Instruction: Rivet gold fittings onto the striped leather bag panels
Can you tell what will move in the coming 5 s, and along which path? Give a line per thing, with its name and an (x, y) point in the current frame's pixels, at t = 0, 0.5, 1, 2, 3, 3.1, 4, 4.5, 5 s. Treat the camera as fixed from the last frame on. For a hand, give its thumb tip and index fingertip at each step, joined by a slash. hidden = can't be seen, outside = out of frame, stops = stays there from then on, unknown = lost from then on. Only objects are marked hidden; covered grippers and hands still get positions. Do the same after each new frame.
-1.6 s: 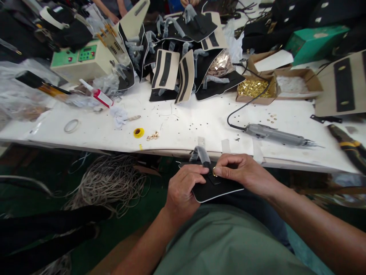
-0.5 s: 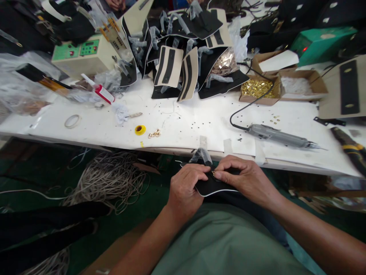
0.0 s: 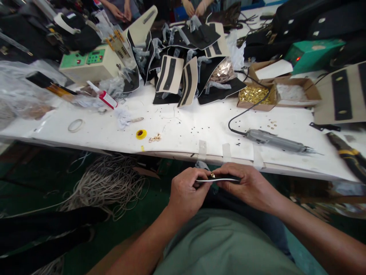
black and beige striped leather panel: (216, 179) (203, 171) (201, 170) (202, 171) (201, 171) (201, 170) (202, 170) (209, 157) (210, 154)
left hand: (209, 181)/(208, 182) (211, 148)/(209, 143) (209, 146)/(208, 143) (206, 147)/(202, 134) (209, 145)/(210, 140) (209, 145)/(210, 140) (209, 145)/(210, 140) (205, 149)/(208, 142) (204, 150)/(208, 142)
right hand: (219, 184)/(212, 179) (215, 146)/(217, 150) (215, 144)/(215, 148) (214, 145)/(215, 147) (276, 136)/(276, 134) (285, 132)/(284, 131) (275, 119)/(275, 122) (275, 120)/(274, 125) (275, 120)/(272, 121)

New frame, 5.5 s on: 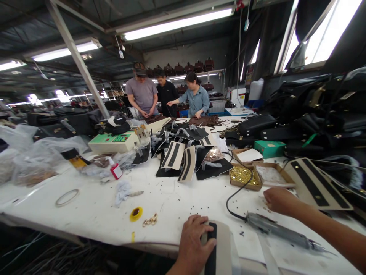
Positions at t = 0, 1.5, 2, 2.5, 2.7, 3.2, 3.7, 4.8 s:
black and beige striped leather panel: (217, 252) (217, 254) (217, 258) outside outside outside outside outside
left hand: (210, 243)/(213, 231) (209, 242)/(213, 230) (210, 241)/(213, 230) (215, 242)/(215, 231) stops
right hand: (273, 202)/(271, 204) (271, 201)/(268, 201) (270, 199)/(274, 206) (259, 203)/(258, 204) (230, 228)/(229, 231) (218, 235)/(218, 239) (217, 235)/(218, 237) (249, 232)/(247, 226)

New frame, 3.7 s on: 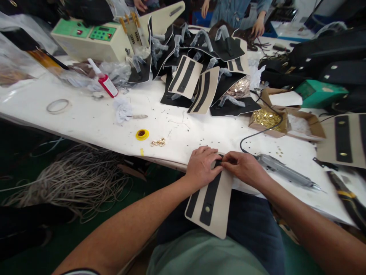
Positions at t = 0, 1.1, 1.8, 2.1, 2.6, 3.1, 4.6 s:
grey electric screwdriver: (286, 172) (286, 172) (287, 154) (289, 140) (267, 137) (264, 137) (267, 141)
right hand: (223, 164)/(223, 165) (262, 168)/(258, 163) unknown

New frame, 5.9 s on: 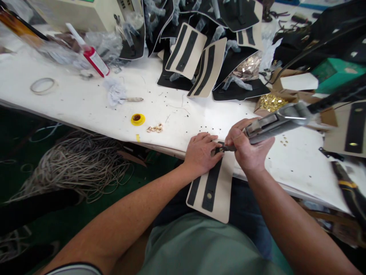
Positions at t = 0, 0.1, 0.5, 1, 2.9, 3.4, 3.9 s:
black and beige striped leather panel: (211, 183) (211, 184) (211, 183) (210, 183) (218, 172) (238, 172) (243, 158)
grey electric screwdriver: (272, 125) (273, 126) (278, 127) hidden outside stops
left hand: (222, 153)/(221, 147) (223, 153)/(221, 146) (223, 154)/(221, 147) (222, 154)/(221, 147) (219, 161)/(216, 140) (232, 161)/(214, 135) (272, 194)/(237, 151)

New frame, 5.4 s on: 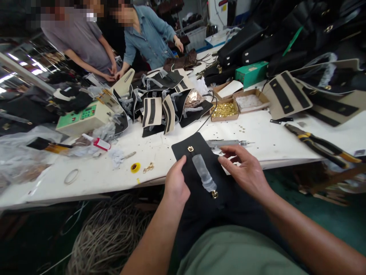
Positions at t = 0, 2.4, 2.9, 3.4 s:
black and beige striped leather panel: (201, 173) hidden (295, 128) hidden

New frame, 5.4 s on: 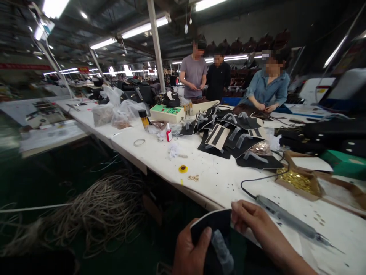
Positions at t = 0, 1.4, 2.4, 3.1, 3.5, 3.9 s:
black and beige striped leather panel: (214, 241) (196, 218) (239, 221) (250, 217) (251, 224) hidden
small gold ring fitting: hidden (207, 177) (246, 218) (254, 218) (247, 213) hidden
left hand: (210, 228)/(215, 228) (192, 209)/(193, 210) (240, 221)/(237, 217) (256, 228)/(255, 220) (256, 234)/(249, 217) unknown
right hand: (231, 204)/(231, 221) (206, 176)/(205, 178) (249, 221)/(246, 221) (258, 224)/(255, 224) (245, 238)/(251, 217) unknown

